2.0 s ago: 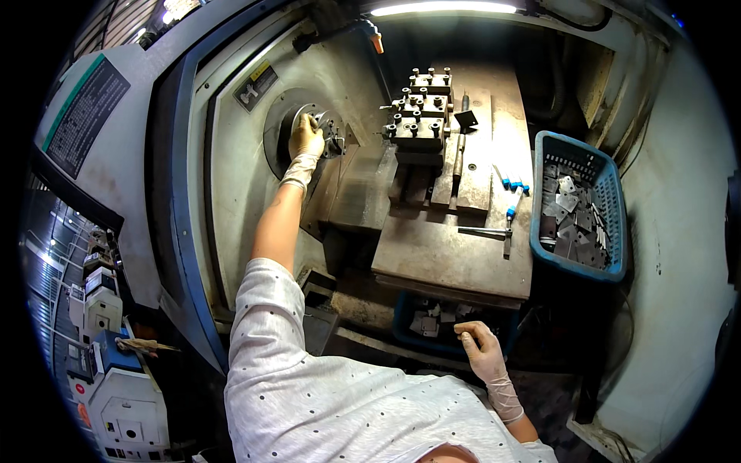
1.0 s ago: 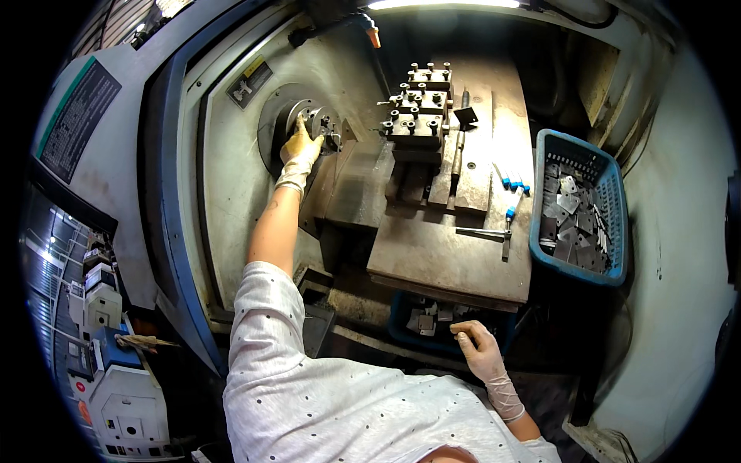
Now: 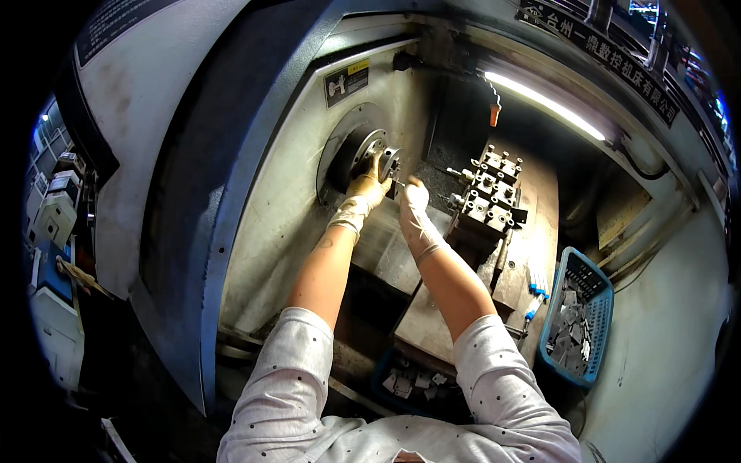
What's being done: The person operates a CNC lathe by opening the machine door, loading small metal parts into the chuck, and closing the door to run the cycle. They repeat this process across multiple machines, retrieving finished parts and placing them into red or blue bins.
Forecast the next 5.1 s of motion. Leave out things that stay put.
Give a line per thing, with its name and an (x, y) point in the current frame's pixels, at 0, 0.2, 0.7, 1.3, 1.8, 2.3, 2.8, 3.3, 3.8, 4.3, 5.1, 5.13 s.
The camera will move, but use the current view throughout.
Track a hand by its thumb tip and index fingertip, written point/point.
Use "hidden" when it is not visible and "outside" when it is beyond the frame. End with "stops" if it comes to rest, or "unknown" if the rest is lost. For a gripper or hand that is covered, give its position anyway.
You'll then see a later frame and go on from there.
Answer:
metal hex key: (401, 183) (388, 200) (417, 168) (393, 198) (391, 200) (402, 195) (390, 206) (400, 204) (397, 204) (401, 204) (397, 200) (397, 199)
left hand: (393, 180)/(379, 146) (388, 181)/(373, 147) (389, 181)/(373, 148) (388, 179)/(369, 150) (402, 153)/(391, 152) (388, 160)/(386, 146) (405, 149)/(392, 141) (390, 162)/(391, 149) (402, 152)/(395, 143) (386, 173)/(382, 155) (396, 157)/(395, 147) (396, 156)/(396, 147)
right hand: (408, 188)/(406, 175) (395, 213)/(386, 200) (410, 189)/(413, 177) (389, 208)/(391, 209) (384, 211)/(384, 216) (405, 194)/(406, 200) (379, 212)/(379, 223) (393, 206)/(393, 216) (382, 213)/(377, 228) (393, 208)/(392, 217) (398, 199)/(390, 211) (398, 200)/(390, 212)

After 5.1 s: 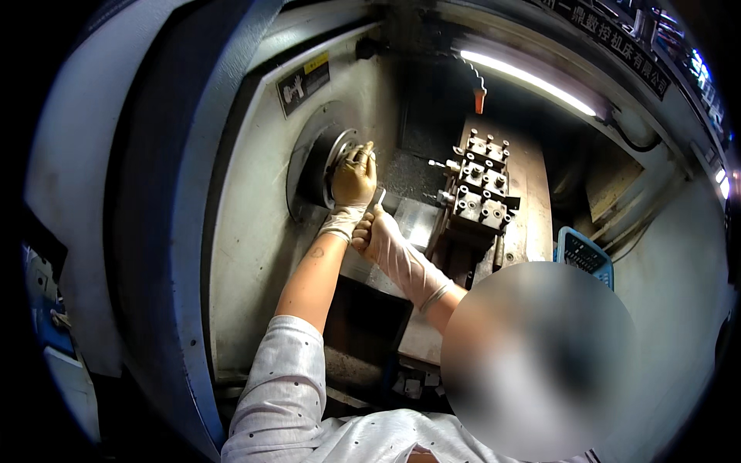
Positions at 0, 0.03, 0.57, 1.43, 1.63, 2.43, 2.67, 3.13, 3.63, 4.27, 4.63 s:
metal hex key: (380, 201) (379, 201) (404, 232) hidden hidden hidden hidden hidden hidden hidden hidden
round lathe chuck with clamp fixture: (342, 166) (339, 166) (339, 165) (345, 237) hidden hidden hidden hidden hidden hidden hidden
left hand: (372, 155)/(370, 144) (373, 154)/(371, 143) (377, 158)/(369, 140) (101, 296)/(54, 284) (113, 280)/(64, 262) unknown
right hand: (380, 200)/(374, 215) (380, 201)/(374, 217) (410, 255)/(401, 259) (468, 412)/(464, 408) (470, 419)/(466, 416) outside outside unknown

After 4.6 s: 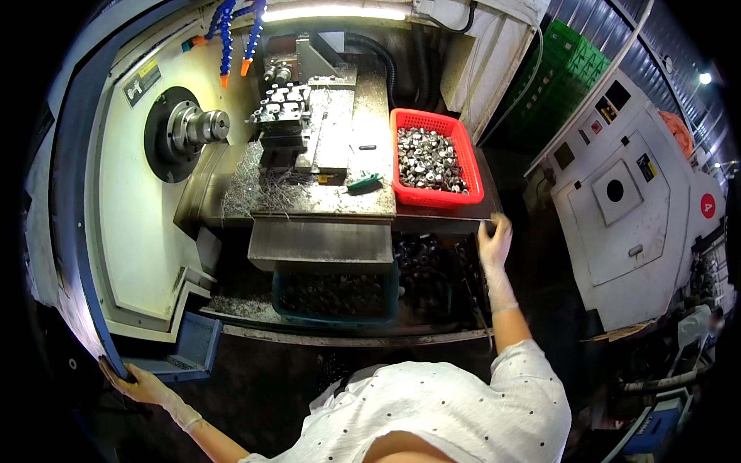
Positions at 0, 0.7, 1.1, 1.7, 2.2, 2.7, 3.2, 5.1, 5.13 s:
teal air blow gun with hose: hidden (460, 276) (424, 262) (222, 167) (242, 165) (461, 298) hidden hidden hidden
left hand: (116, 367)/(98, 360) (120, 364)/(98, 356) (129, 365)/(107, 354) (130, 360)/(107, 350) (128, 355)/(103, 344) (116, 359)/(96, 353) (119, 361)/(97, 355) (137, 373)/(120, 369) (136, 372)/(120, 368)
right hand: (464, 232)/(481, 218) (456, 294)/(469, 286) (436, 253)/(415, 244) (223, 143)/(214, 160) (250, 139)/(245, 148) (465, 285)/(469, 284) (329, 291)/(326, 281) (220, 131)/(242, 115) (218, 134)/(238, 120)

